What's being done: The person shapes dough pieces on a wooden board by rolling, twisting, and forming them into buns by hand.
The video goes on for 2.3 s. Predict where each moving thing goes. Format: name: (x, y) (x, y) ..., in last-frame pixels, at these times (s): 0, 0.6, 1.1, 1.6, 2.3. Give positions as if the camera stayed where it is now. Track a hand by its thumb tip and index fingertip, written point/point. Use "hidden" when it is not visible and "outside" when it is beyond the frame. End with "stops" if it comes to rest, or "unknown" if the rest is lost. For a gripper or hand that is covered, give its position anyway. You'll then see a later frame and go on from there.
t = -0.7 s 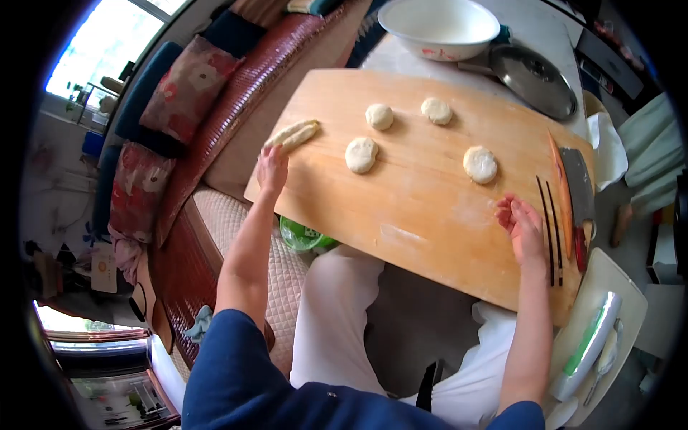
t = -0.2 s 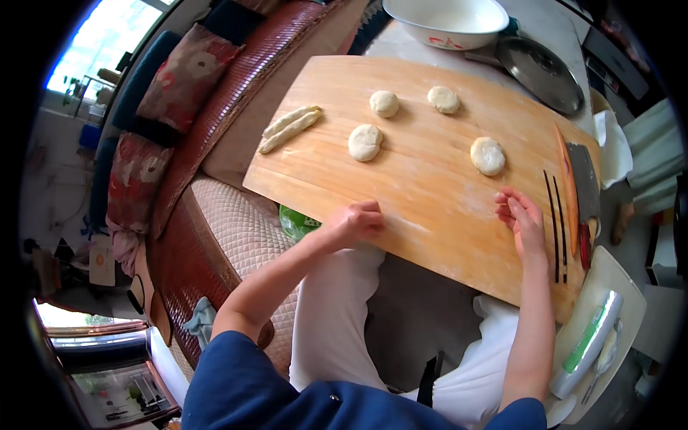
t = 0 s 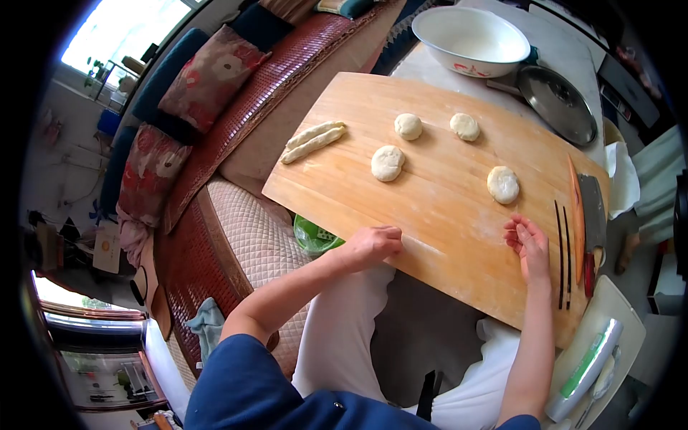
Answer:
left hand: (391, 252)/(394, 252) (306, 150)/(304, 149) (316, 146)/(315, 146) (317, 143)/(317, 141) (319, 147)/(319, 137)

